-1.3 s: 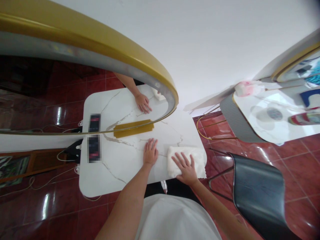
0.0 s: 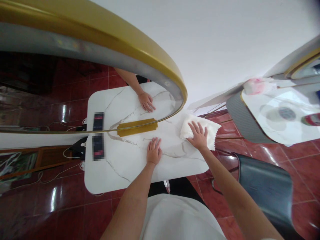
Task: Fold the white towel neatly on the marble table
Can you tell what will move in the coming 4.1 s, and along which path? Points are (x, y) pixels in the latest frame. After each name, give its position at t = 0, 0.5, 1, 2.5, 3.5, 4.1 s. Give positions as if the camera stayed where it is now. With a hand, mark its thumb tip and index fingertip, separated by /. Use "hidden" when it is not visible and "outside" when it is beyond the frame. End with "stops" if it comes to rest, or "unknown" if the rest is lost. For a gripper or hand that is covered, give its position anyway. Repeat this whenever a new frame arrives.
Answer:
white towel: (200, 132) (202, 161) (180, 164) (134, 171) (121, 150) (114, 146)
left hand: (159, 148)/(161, 139) (159, 148)/(161, 139) (159, 148)/(161, 139) (116, 173)/(115, 163) stops
right hand: (188, 137)/(190, 124) (188, 168)/(192, 152) (169, 175)/(167, 158) (126, 186)/(120, 170) (116, 161)/(109, 149) (108, 151)/(102, 140)

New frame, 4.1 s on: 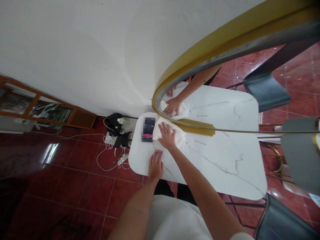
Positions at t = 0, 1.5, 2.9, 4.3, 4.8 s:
white towel: (169, 135) (192, 167) (169, 156) (173, 164) (170, 167)
left hand: (160, 162)/(162, 152) (179, 164)/(179, 162) (161, 171)/(165, 163) (154, 161)/(155, 163) (155, 167)/(154, 166)
right hand: (159, 137)/(160, 125) (199, 169)/(190, 164) (180, 169)/(178, 158) (185, 162)/(183, 156) (180, 163)/(176, 160)

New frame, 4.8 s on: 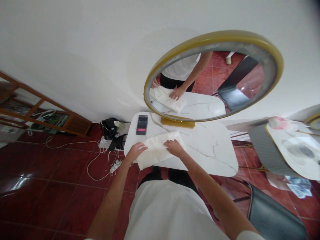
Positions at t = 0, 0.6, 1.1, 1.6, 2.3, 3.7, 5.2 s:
left hand: (147, 147)/(146, 148) (147, 166)/(153, 163) (147, 159)/(149, 155) (146, 146)/(150, 141) (141, 156)/(137, 151) (133, 141)/(132, 141) (149, 152)/(148, 143)
right hand: (168, 147)/(165, 146) (178, 145)/(174, 143) (183, 140)/(183, 138) (181, 137)/(180, 137) (160, 156)/(160, 142) unknown

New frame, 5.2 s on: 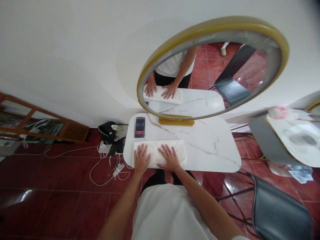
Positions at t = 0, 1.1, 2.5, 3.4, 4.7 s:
white towel: (159, 153) (177, 149) (178, 138) (175, 147) (179, 150)
left hand: (150, 155)/(148, 146) (171, 150)/(173, 141) (168, 136)/(169, 128) unknown
right hand: (159, 164)/(159, 149) (176, 154)/(177, 142) (175, 142)/(177, 131) (172, 151)/(173, 140) (178, 154)/(178, 143)

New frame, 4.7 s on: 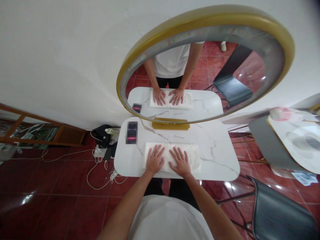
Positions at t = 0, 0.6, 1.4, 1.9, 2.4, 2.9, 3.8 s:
white towel: (172, 157) (173, 148) (173, 142) (173, 142) (173, 144) (172, 155) (173, 154)
left hand: (163, 159)/(165, 149) (164, 149)/(165, 139) (164, 142)/(165, 133) (159, 143)/(158, 134) (156, 147)/(154, 138) (151, 160)/(151, 150) (157, 148)/(154, 139)

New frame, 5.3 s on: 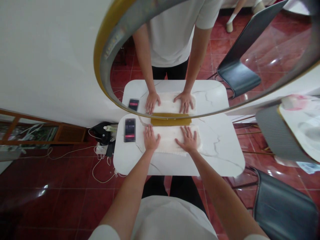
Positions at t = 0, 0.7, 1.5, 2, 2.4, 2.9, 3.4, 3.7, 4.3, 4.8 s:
white towel: (173, 139) (174, 152) (160, 159) (154, 160) (169, 156) (198, 154) (206, 142) (205, 133) (201, 130) (216, 139)
left hand: (158, 135)/(151, 126) (157, 147)/(151, 137) (143, 154)/(136, 145) (137, 154)/(130, 146) (152, 152)/(146, 143) (178, 148)/(173, 138) (188, 139)/(183, 130) (190, 135)/(181, 127) (189, 133)/(181, 126) (196, 138)/(190, 128)

